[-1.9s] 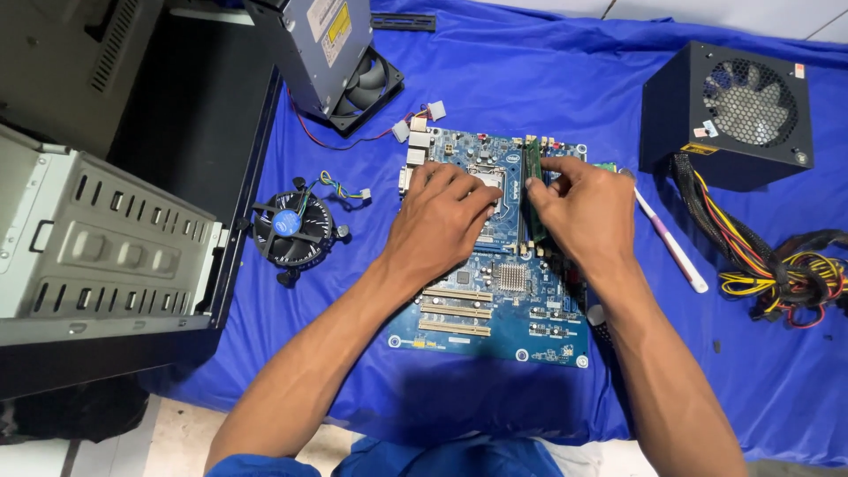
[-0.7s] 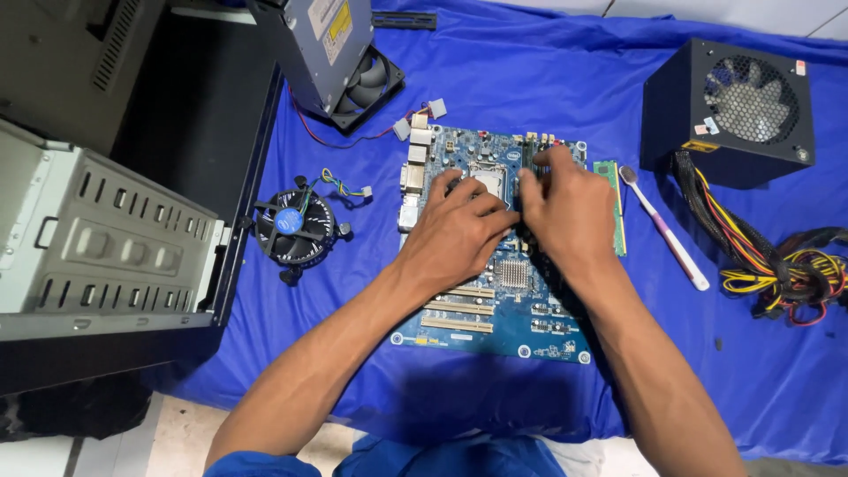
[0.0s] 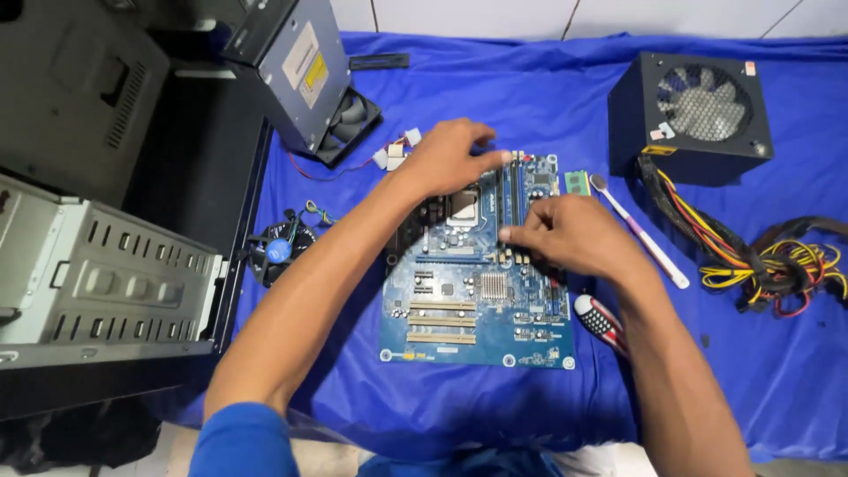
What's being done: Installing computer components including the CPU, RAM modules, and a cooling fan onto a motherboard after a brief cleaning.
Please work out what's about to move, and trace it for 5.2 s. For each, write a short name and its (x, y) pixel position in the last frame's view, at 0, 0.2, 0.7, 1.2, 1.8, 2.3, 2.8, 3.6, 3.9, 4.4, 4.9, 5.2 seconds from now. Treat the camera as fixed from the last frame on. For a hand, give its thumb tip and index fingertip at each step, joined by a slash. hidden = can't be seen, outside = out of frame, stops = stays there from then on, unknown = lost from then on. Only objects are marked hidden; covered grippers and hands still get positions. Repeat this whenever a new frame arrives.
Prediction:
green RAM module: (506, 203) (507, 202) (504, 203) (504, 170) (500, 167) (504, 207) stops
green RAM module: (579, 188) (579, 188) (579, 188) (579, 188) (579, 188) (579, 188) (579, 188) (579, 188) (579, 188) (583, 204) (588, 183) (540, 199)
left hand: (505, 157)/(496, 140) (513, 166)/(505, 160) (508, 163)/(502, 155) (475, 131)/(495, 125) (494, 161)/(491, 144) (467, 164)/(497, 156) (475, 161)/(495, 154) (496, 162)/(492, 150) (510, 171)/(488, 148) (506, 164)/(493, 145) (484, 150)/(485, 136) (485, 155)/(492, 137)
right hand: (508, 236)/(531, 251) (506, 235)/(527, 246) (504, 234)/(522, 240) (556, 182)/(553, 173) (508, 192)/(508, 171) (509, 221)/(517, 222) (505, 215)/(511, 215) (503, 205)/(519, 219) (506, 212)/(521, 227) (587, 212)/(603, 217) (584, 214)/(601, 214) (539, 207)/(536, 197)

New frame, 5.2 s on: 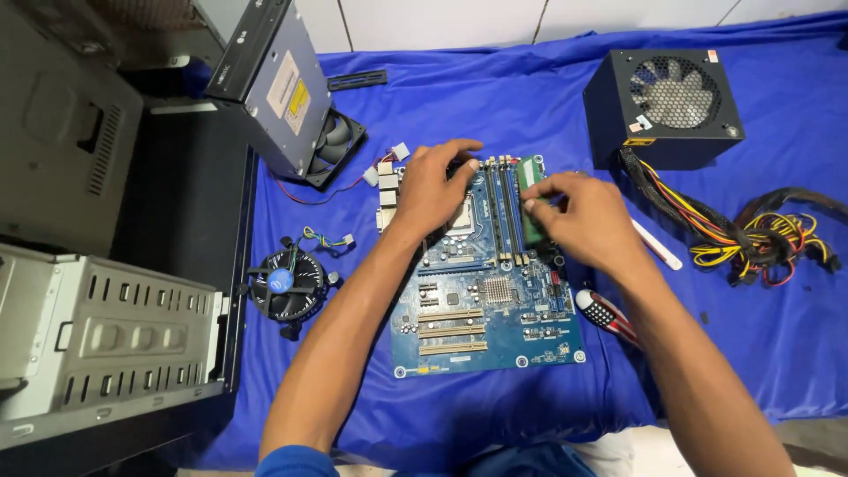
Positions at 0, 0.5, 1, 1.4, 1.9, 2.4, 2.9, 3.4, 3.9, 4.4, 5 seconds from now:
green RAM module: (533, 201) (510, 208) (503, 208) (503, 208) (499, 207) (538, 203) (529, 219) (526, 201) (506, 209) (495, 209) (498, 205)
right hand: (532, 209)/(528, 200) (517, 219)/(513, 201) (510, 218)/(506, 192) (514, 203)/(508, 189) (506, 200)/(500, 199) (554, 199)/(544, 187) (548, 199)/(536, 192) (538, 207)/(531, 193) (521, 208)/(516, 193) (507, 206)/(504, 193) (507, 219)/(507, 206)

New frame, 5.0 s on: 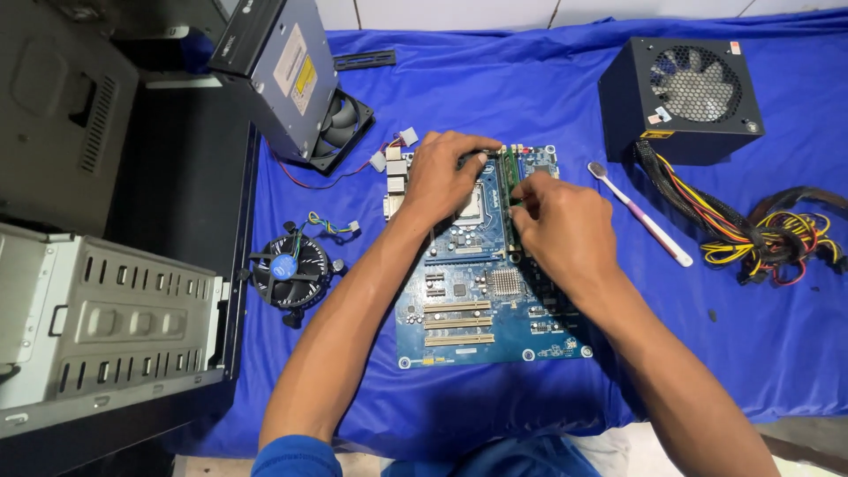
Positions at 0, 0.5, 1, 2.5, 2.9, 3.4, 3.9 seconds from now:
left hand: (483, 157)/(499, 146) (485, 155)/(502, 143) (487, 157)/(501, 143) (464, 174)/(507, 146) (499, 162)/(509, 146) (506, 167)/(508, 145) (491, 162)/(508, 145)
right hand: (520, 210)/(520, 197) (536, 204)/(534, 198) (525, 206)/(525, 187) (516, 202)/(519, 189) (518, 200)/(520, 188) (519, 195)/(523, 189) (536, 198)/(527, 176)

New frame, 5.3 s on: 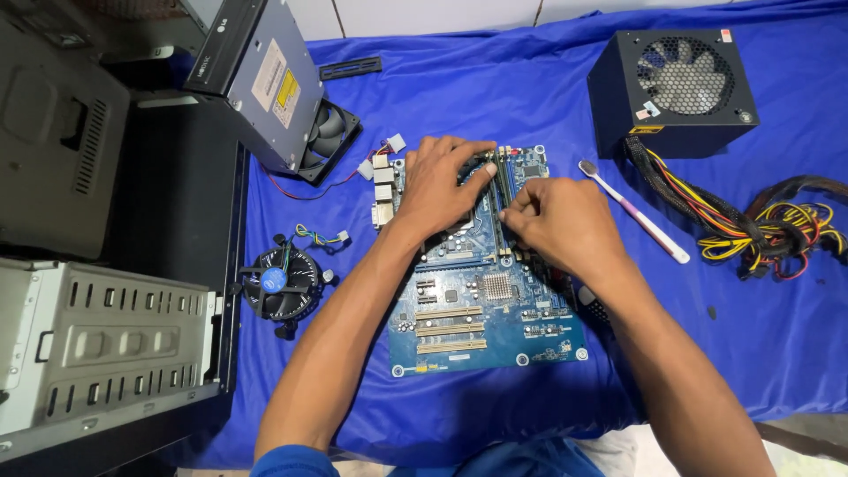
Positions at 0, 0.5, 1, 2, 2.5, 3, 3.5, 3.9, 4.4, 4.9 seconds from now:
green RAM module: (502, 200) (503, 200) (503, 200) (505, 202) (504, 203) (503, 200) (504, 203) (542, 210) (577, 136) (580, 124)
left hand: (491, 172)/(494, 148) (493, 170)/(494, 147) (493, 171)/(494, 147) (493, 171)/(495, 147) (497, 173)/(495, 149) (501, 174)/(492, 150) (493, 177)/(491, 144) (481, 175)/(487, 149) stops
right hand: (512, 216)/(515, 220) (513, 214)/(514, 218) (509, 214)/(512, 220) (519, 227)/(517, 228) (509, 230)/(511, 232) (508, 222)/(512, 230) (510, 224)/(517, 228) (547, 187)/(540, 180) (592, 178)/(598, 168) (584, 158)/(605, 152)

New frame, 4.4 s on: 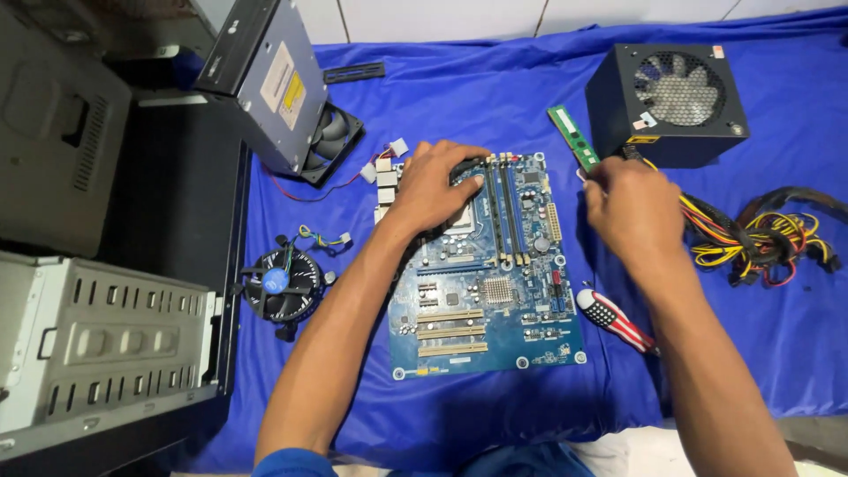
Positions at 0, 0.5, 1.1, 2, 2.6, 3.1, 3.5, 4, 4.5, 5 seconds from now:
green RAM module: (576, 143) (579, 132) (511, 202) (507, 204) (582, 192) (577, 196) (513, 203) (506, 202) stops
left hand: (481, 182)/(488, 155) (477, 183)/(487, 156) (467, 182)/(493, 152) (467, 181)/(493, 153) (462, 181)/(495, 153) (468, 183)/(494, 153) (469, 183)/(495, 153) (469, 181)/(495, 153) (468, 182)/(494, 154) (496, 174)/(496, 155)
right hand: (591, 185)/(596, 175) (582, 165)/(603, 160) (529, 225)/(539, 234) (518, 228)/(529, 242) (623, 176)/(613, 157) (572, 214)/(587, 190) (517, 203)/(526, 196) (509, 203)/(519, 199) (508, 198)/(514, 199) (507, 217)/(510, 214)

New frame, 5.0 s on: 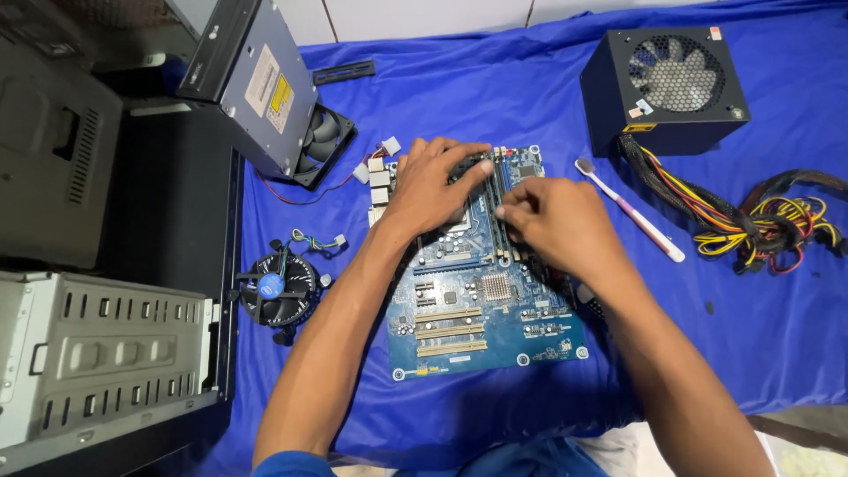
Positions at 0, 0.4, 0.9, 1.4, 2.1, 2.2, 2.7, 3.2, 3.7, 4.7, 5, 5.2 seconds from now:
green RAM module: (500, 201) (497, 202) (500, 204) (500, 203) (530, 192) (531, 193) (500, 199) (497, 202) (501, 207) (502, 203) stops
left hand: (489, 172)/(489, 152) (502, 186)/(485, 154) (492, 180)/(481, 153) (490, 179)/(480, 154) (485, 178)/(486, 144) (476, 176)/(489, 149) (456, 178)/(489, 152) (456, 179)/(488, 151) (497, 179)/(490, 153) (494, 178)/(486, 154) (494, 173)/(486, 157) (496, 170)/(484, 156)
right hand: (501, 215)/(505, 212) (502, 236)/(507, 236) (506, 235)/(512, 242) (502, 203)/(504, 209) (541, 191)/(537, 177) (535, 199)/(534, 173) (517, 190)/(509, 176) (504, 192)/(499, 178) (510, 220)/(511, 217) (511, 226)/(521, 235) (497, 221)/(510, 238) (501, 222)/(515, 232)

